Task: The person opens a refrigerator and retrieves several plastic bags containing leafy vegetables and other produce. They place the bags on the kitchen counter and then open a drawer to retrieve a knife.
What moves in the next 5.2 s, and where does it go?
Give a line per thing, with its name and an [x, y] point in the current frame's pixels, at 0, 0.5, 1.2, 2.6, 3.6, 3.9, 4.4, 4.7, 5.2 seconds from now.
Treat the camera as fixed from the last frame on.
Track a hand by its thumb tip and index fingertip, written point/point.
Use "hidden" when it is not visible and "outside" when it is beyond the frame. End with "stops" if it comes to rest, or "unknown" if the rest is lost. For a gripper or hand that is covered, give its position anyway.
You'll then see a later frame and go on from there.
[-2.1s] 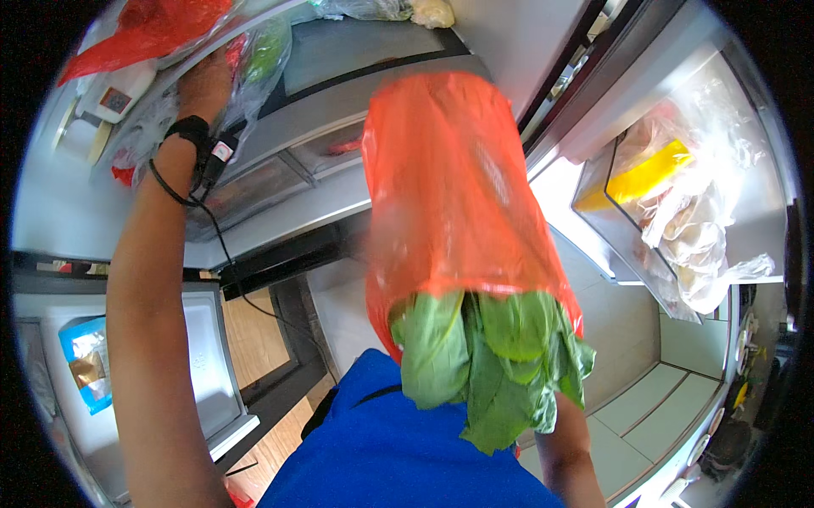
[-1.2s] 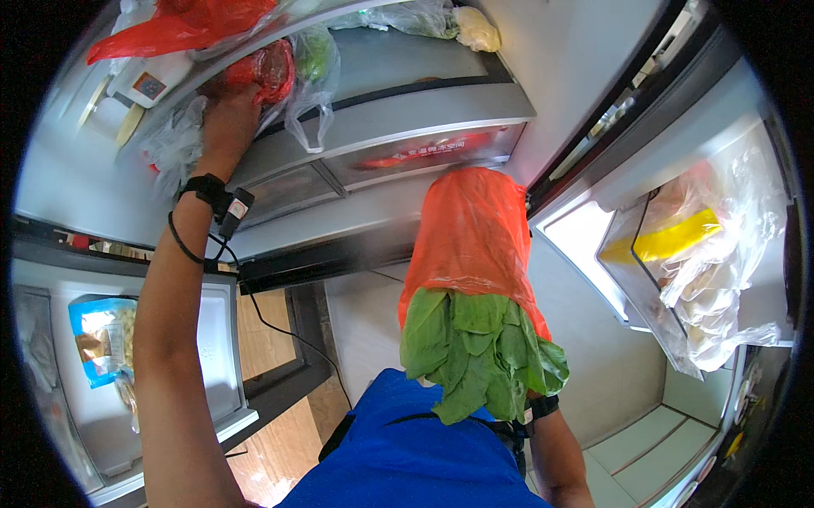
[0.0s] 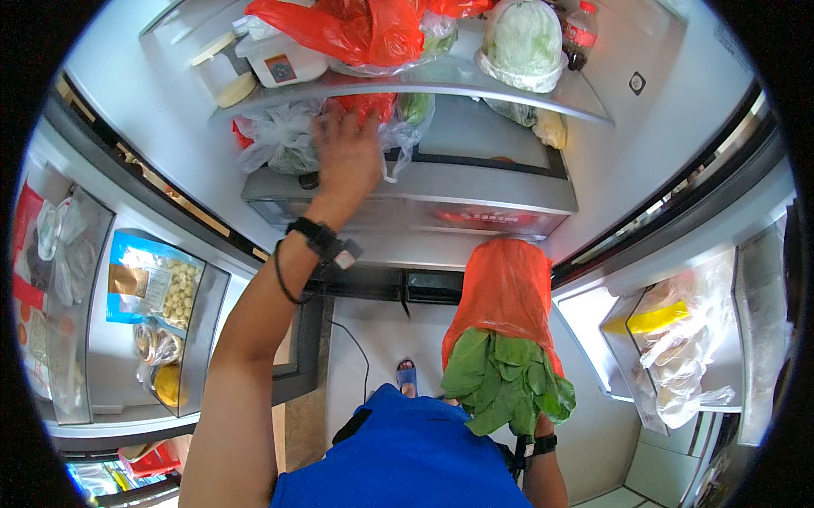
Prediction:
red plastic bag of leafy greens: [504, 328] [508, 323] [508, 322] [507, 327] [498, 329] [504, 319] [503, 323] [499, 326] [473, 183]
clear plastic bag of flowering greens: [280, 137] [282, 142] [294, 142] [308, 144] [333, 173] [346, 197] [354, 296] [342, 309] [340, 318]
left hand: [373, 147]/[376, 110] [311, 171]/[300, 141] [347, 144]/[335, 126] [290, 155]/[273, 131] [276, 173]/[281, 158] [289, 193]/[300, 180] [312, 272]/[315, 246] [307, 291]/[308, 264] [315, 306]/[317, 278]
right hand: [526, 393]/[526, 384] [532, 386]/[532, 376] [532, 385]/[532, 375] [529, 380]/[531, 369] [522, 376]/[523, 363] [525, 376]/[525, 361] [535, 380]/[533, 361] [544, 369]/[539, 343] [492, 209]/[487, 195]

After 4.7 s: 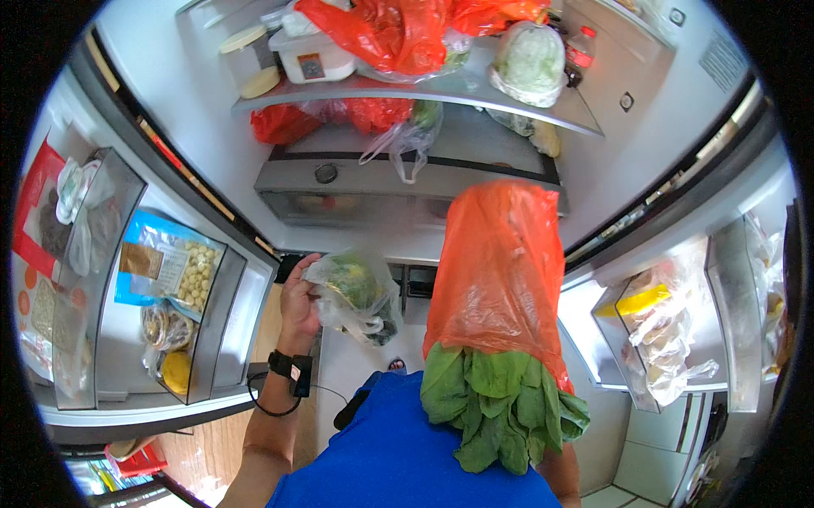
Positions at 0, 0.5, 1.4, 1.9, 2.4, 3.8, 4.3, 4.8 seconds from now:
red plastic bag of leafy greens: [499, 315] [478, 184] [455, 155] stops
clear plastic bag of flowering greens: [355, 296] [365, 303] [437, 280] [483, 303] hidden [508, 321] [523, 330] [512, 327]
red plastic bag of produce: [284, 123] [284, 123] [284, 123] [284, 123] [275, 126] [268, 127] [288, 128] [289, 126]
left hand: [316, 281]/[317, 255] [323, 296]/[326, 269] [407, 267]/[419, 238] [491, 257]/[498, 233] [323, 122]/[313, 112] [298, 125]/[282, 108] [298, 139]/[287, 145] [298, 146]/[291, 142]
right hand: [541, 354]/[535, 331] [495, 208]/[489, 195] [437, 312]/[476, 245] [517, 293]/[495, 282] unknown

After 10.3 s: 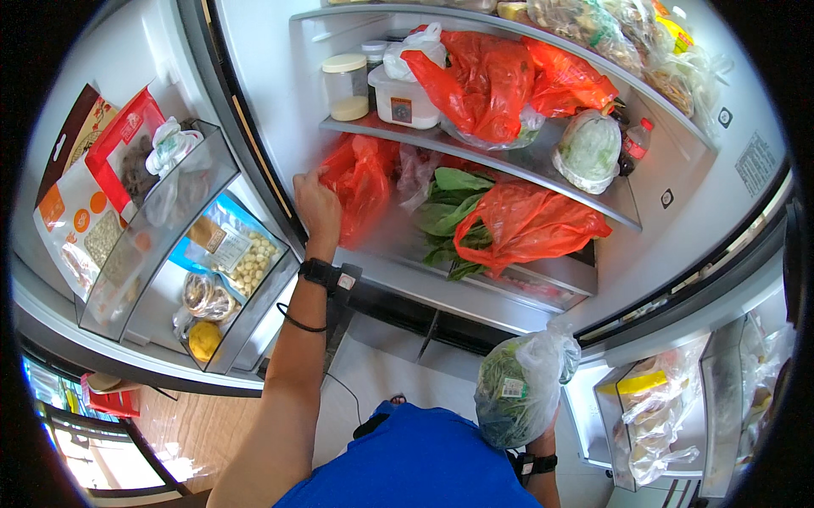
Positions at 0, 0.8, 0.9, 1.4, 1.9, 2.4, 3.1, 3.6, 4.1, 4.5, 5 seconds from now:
clear plastic bag of flowering greens: [521, 387] [519, 384] [519, 383] [520, 385] [521, 388] [522, 390] [516, 391] [517, 392] [520, 378] [517, 363] [495, 343]
left hand: [317, 184]/[324, 172] [350, 176]/[343, 171] [335, 174]/[331, 166] [431, 187]/[420, 157] [433, 200]/[383, 149] [433, 204]/[408, 164] [439, 184]/[435, 165] [410, 203]/[418, 177] [498, 373]/[502, 355] [496, 334]/[501, 323] [488, 297]/[497, 289]

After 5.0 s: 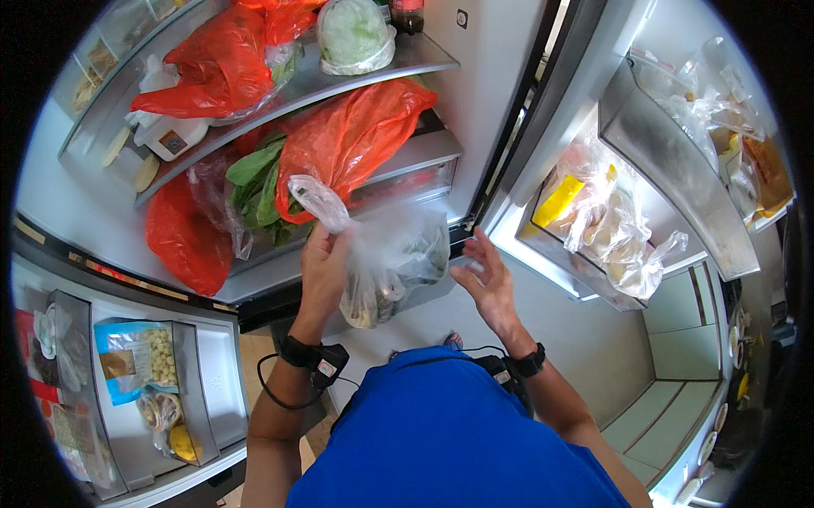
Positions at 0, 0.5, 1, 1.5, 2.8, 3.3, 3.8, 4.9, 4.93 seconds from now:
clear plastic bag of flowering greens: [388, 264] [402, 292] [432, 282] [473, 341] [576, 452] [593, 469] [617, 484] [672, 494] [674, 495]
left hand: [349, 230]/[353, 217] [379, 251]/[368, 227] [351, 256]/[353, 244] [403, 265]/[404, 267] [635, 448]/[655, 427] [651, 454]/[671, 441] [672, 472]/[684, 468] [697, 465]/[705, 468] [698, 466]/[707, 470]
right hand: [451, 270]/[468, 233] [422, 267]/[421, 258] [505, 260]/[499, 256] [566, 351]/[561, 343] [545, 507]/[558, 488] [579, 502]/[594, 499] outside outside outside

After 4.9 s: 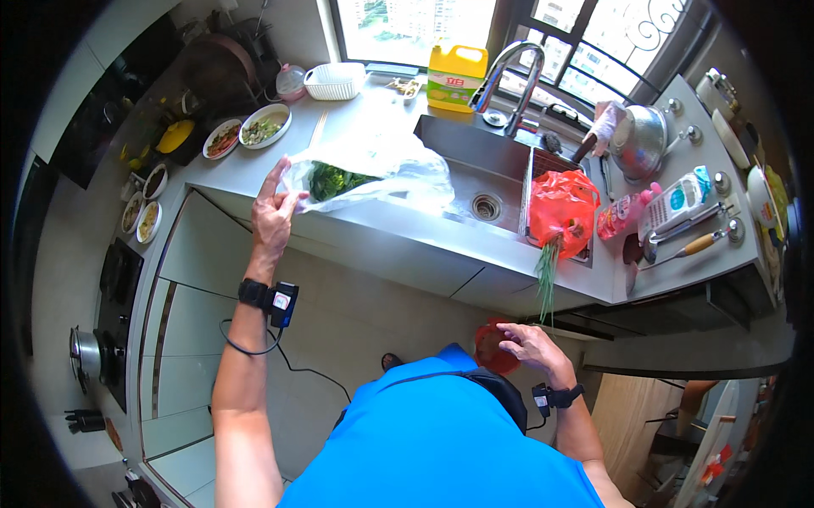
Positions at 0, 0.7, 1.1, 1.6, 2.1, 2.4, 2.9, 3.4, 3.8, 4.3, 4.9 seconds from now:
left hand: [295, 194]/[284, 158] [297, 173]/[283, 133] [295, 330]/[285, 318] [377, 467]/[365, 460] outside outside outside unknown
right hand: [502, 345]/[500, 326] [410, 244]/[409, 209] [401, 298]/[386, 285] [382, 388]/[360, 381] [398, 494]/[378, 492] outside outside outside outside outside outside

